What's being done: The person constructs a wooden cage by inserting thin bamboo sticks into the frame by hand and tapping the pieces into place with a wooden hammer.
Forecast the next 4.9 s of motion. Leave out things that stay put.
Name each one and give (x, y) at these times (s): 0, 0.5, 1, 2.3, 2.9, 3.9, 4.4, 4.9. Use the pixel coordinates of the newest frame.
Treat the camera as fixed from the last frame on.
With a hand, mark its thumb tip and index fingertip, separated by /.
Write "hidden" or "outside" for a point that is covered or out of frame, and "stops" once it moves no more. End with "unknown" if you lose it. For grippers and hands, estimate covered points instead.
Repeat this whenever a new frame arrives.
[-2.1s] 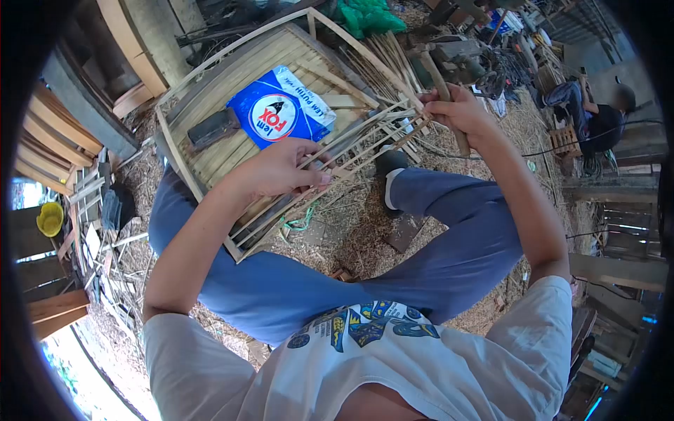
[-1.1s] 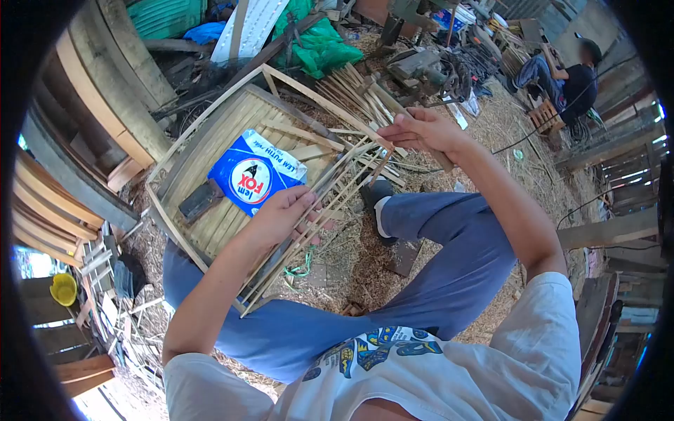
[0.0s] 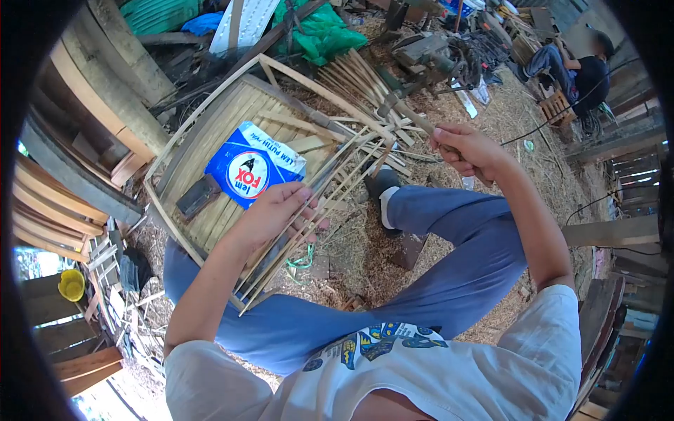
wooden cage frame with bamboo bars: (268, 179) (265, 181) (253, 184) (271, 175) (269, 174) (290, 149) stops
wooden-handled hammer: (427, 128) (424, 126) (421, 126) (440, 125) (441, 135) hidden hidden hidden
right hand: (436, 131)/(438, 149) (436, 129)/(437, 145) (433, 125)/(435, 142) (444, 128)/(441, 141) (448, 142)/(450, 158) (377, 134)/(377, 130) (371, 117)/(369, 115) (369, 112)/(367, 108)

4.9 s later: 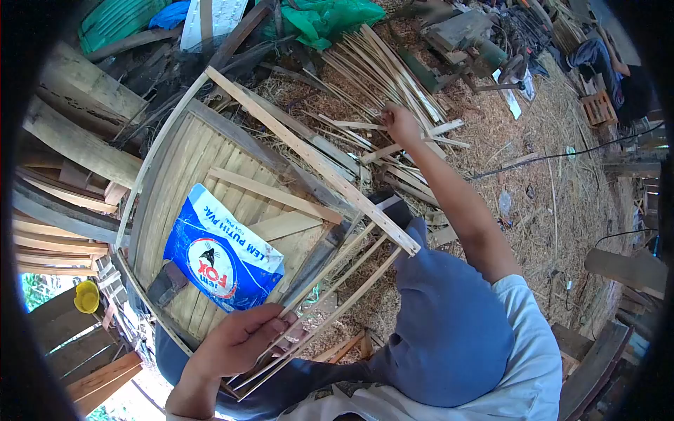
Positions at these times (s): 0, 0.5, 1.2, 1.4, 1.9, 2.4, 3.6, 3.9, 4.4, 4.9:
wooden cage frame with bamboo bars: (256, 235) (227, 271) (254, 233) (257, 229) (255, 231) (257, 232) (210, 300) (202, 302) (215, 318) (208, 331)
thin bamboo stick: hidden hidden hidden hidden (349, 101) (339, 99) (477, 24) hidden (195, 195) (299, 164)
left hand: (280, 326)/(294, 326) (282, 329)/(294, 321) (283, 325)/(293, 322) (282, 329)/(292, 322) (284, 329)/(291, 318) (286, 325)/(295, 317) (284, 358)/(276, 317) (273, 351)/(273, 321) (266, 358)/(271, 336) (248, 368)/(249, 354)
right hand: (388, 116)/(386, 110) (426, 114)/(426, 107) (389, 120)/(388, 117) (382, 118)/(381, 114) (380, 121)/(381, 115) (367, 122)/(363, 114) unknown

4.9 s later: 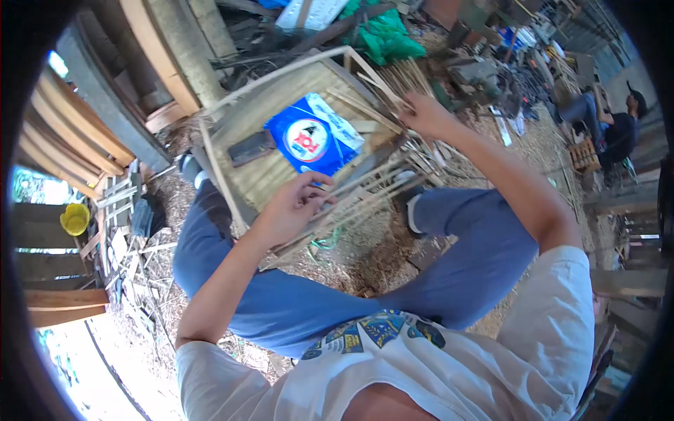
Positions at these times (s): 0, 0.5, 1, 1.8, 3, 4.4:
wooden cage frame with bamboo bars: (314, 153) (307, 142) (311, 142) (301, 154) (289, 152) (302, 147)
thin bamboo stick: (390, 95) (386, 77) (394, 82) (309, 170) (304, 168) (319, 161)
left hand: (322, 202)/(333, 182) (237, 208)/(231, 207) (230, 204)/(237, 207) (219, 201)/(230, 205) (218, 199)/(228, 202) (214, 194)/(225, 195)
right hand: (399, 114)/(409, 106) (397, 93)/(403, 91) (394, 94)/(403, 88) (310, 176)/(306, 173) (302, 179)/(301, 176) (298, 180)/(299, 177)

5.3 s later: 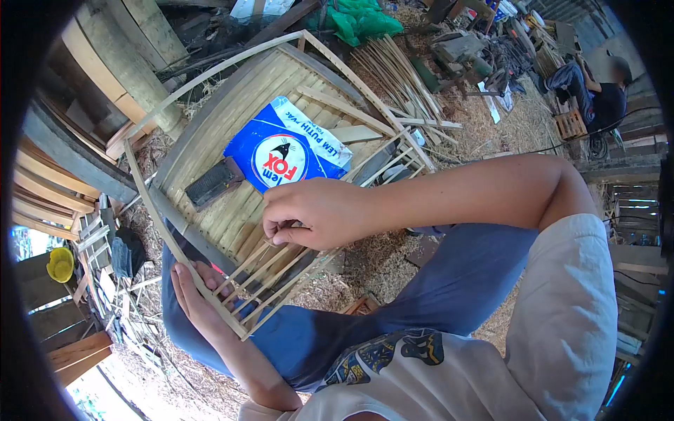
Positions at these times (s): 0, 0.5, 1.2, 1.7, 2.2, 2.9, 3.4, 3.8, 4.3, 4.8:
wooden cage frame with bamboo bars: (279, 174) (283, 170) (305, 147) (333, 133) (329, 130) (328, 127) (313, 153) (311, 149) (309, 180) (301, 193)
thin bamboo stick: (305, 213) (329, 123) (400, 86) hidden hidden hidden hidden hidden hidden hidden
thin bamboo stick: hidden hidden hidden hidden (392, 73) (391, 51) (401, 21) (399, 14) (288, 55) (303, 211)
left hand: (173, 264)/(193, 268) (183, 261)/(199, 266) (200, 226)/(172, 212) (259, 144)/(247, 130) (257, 151)/(250, 136) (242, 154)/(239, 137) (183, 177)/(172, 171) (193, 190)/(177, 170) (245, 279)/(204, 259) (246, 276)/(220, 264)
right hand: (281, 242)/(280, 236) (303, 146)/(298, 140) (401, 91)/(399, 89) (406, 95)/(405, 92) (406, 91)/(407, 90) (400, 67)/(401, 67) (411, 35)/(403, 32) (414, 30)/(403, 25) (424, 89)/(402, 78) (371, 184)/(362, 174)

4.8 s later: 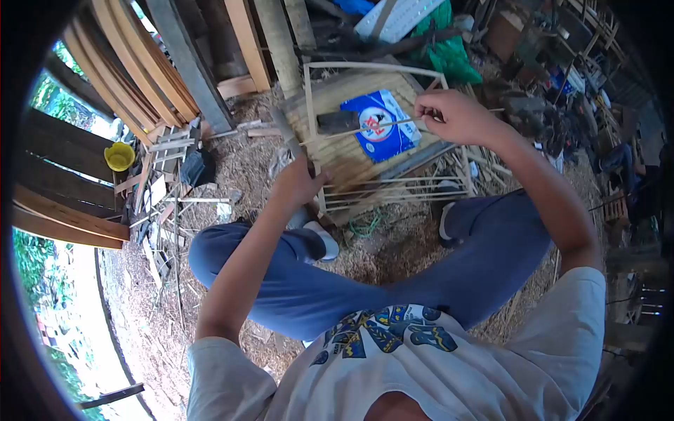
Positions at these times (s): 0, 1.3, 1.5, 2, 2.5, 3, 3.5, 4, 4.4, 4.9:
wooden cage frame with bamboo bars: (384, 137) (392, 154) (392, 156) (394, 154) (395, 154) (390, 156) (394, 147) (393, 142) (386, 136) (394, 152)
thin bamboo stick: (390, 124) (410, 159) (411, 159) (411, 161) (412, 161) (408, 163) (440, 124) (445, 124) (428, 133) (416, 152)
left hand: (325, 175)/(307, 165) (314, 156)/(320, 171) (311, 158)/(317, 169) (311, 155)/(320, 167) (312, 153)/(320, 167) (306, 153)/(315, 164) (308, 149)/(315, 159) (307, 149)/(316, 159) (306, 151)/(315, 161) (311, 155)/(319, 167)
right hand: (428, 120)/(425, 115) (430, 156)/(429, 154) (430, 155)/(430, 154) (430, 157)/(429, 157) (429, 157)/(430, 157) (426, 163)/(425, 161) (442, 129)/(437, 133) (448, 117)/(443, 118) (437, 125)/(437, 125) (406, 151)/(409, 150)

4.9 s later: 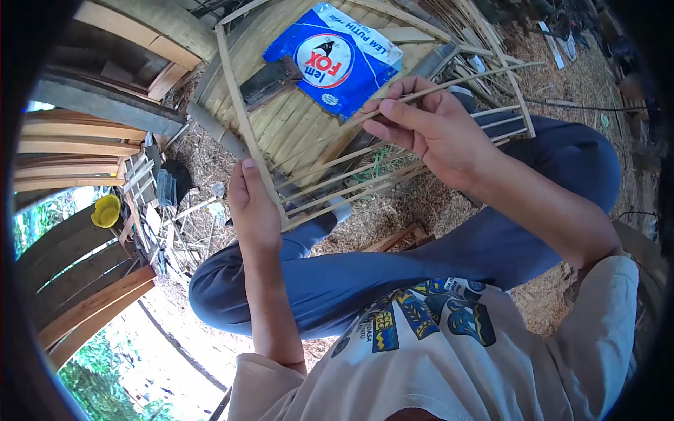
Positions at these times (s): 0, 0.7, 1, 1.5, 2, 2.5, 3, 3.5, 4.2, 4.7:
wooden cage frame with bamboo bars: (369, 95) (371, 94) (368, 94) (341, 85) (336, 86) (341, 86) (355, 96) (366, 96) (358, 96) (322, 95)
thin bamboo stick: (405, 99) (407, 101) (404, 103) (394, 107) (389, 113) (385, 134) (385, 140) (390, 132) (384, 134) (362, 152)
left hand: (246, 161)/(267, 165) (243, 159)/(266, 166) (243, 160)/(265, 165) (274, 152)/(288, 169) (282, 155)/(289, 172) (231, 153)/(258, 158) (233, 157)/(259, 166) (235, 160)/(261, 165) (238, 164)/(268, 174) (224, 170)/(256, 175)
right hand: (387, 104)/(391, 99) (382, 108)/(388, 104) (381, 112)/(387, 106) (386, 109)/(379, 109) (398, 115)/(402, 97) (382, 135)/(383, 128) (380, 146)/(380, 141) (370, 145)/(367, 140) (363, 145)/(369, 144) (367, 154)/(366, 153)

